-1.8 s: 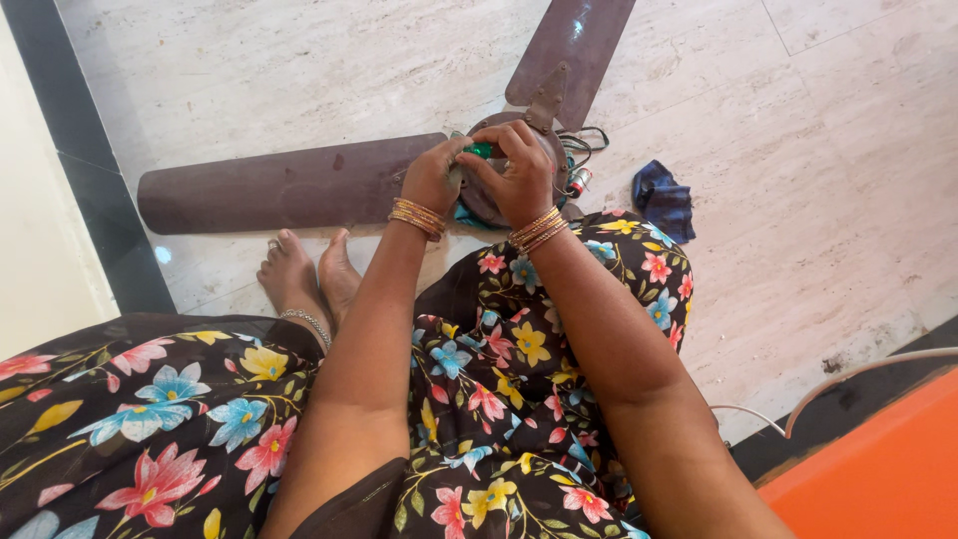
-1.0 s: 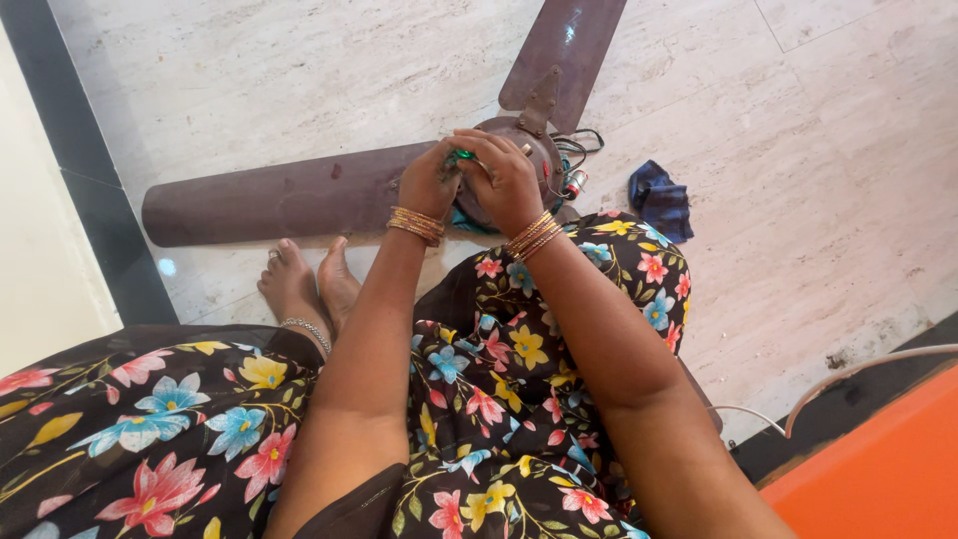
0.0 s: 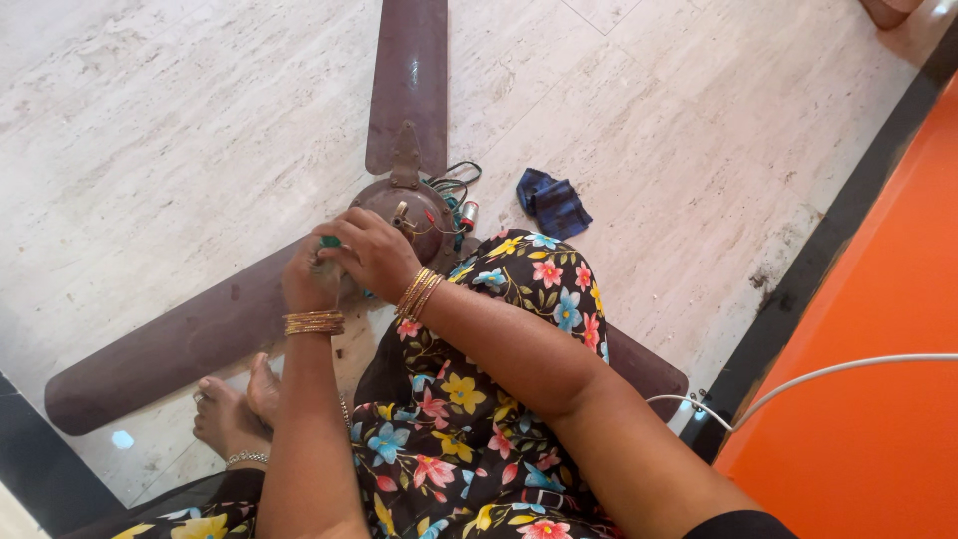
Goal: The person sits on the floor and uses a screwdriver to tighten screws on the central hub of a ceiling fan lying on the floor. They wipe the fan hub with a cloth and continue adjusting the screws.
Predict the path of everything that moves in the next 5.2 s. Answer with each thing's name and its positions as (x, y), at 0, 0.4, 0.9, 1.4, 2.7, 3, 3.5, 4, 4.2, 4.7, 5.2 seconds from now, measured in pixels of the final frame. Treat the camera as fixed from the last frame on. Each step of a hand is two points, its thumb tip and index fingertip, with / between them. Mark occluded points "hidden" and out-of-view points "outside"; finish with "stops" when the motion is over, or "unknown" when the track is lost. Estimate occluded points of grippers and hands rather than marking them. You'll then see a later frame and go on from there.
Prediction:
left hand: (339, 252)/(333, 233) (333, 252)/(330, 234) (338, 251)/(333, 237) (337, 244)/(334, 233) (352, 244)/(339, 230) stops

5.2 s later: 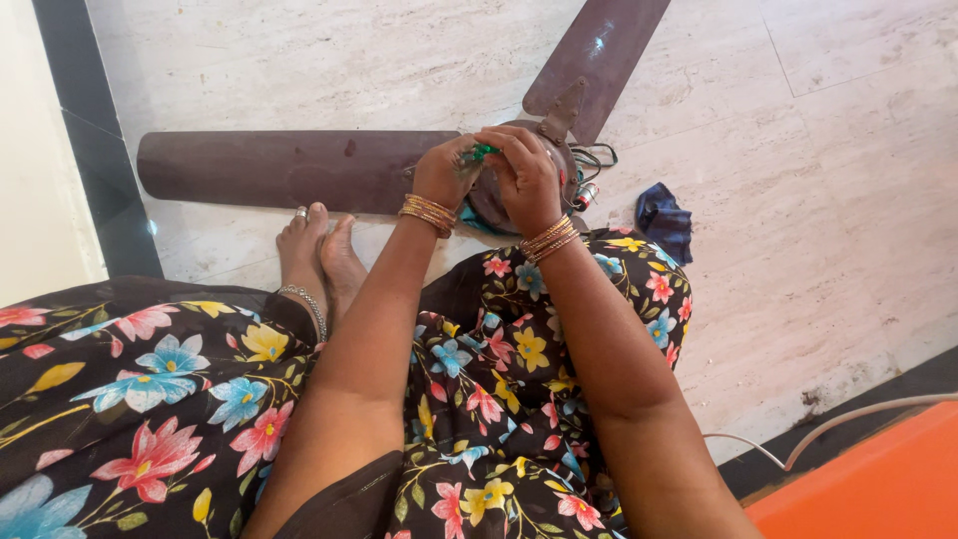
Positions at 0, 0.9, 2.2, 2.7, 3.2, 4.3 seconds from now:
right hand: (489, 155)/(483, 135) (480, 164)/(492, 143) (479, 164)/(488, 140) (473, 166)/(495, 143) (488, 163)/(489, 140) (482, 167)/(488, 142)

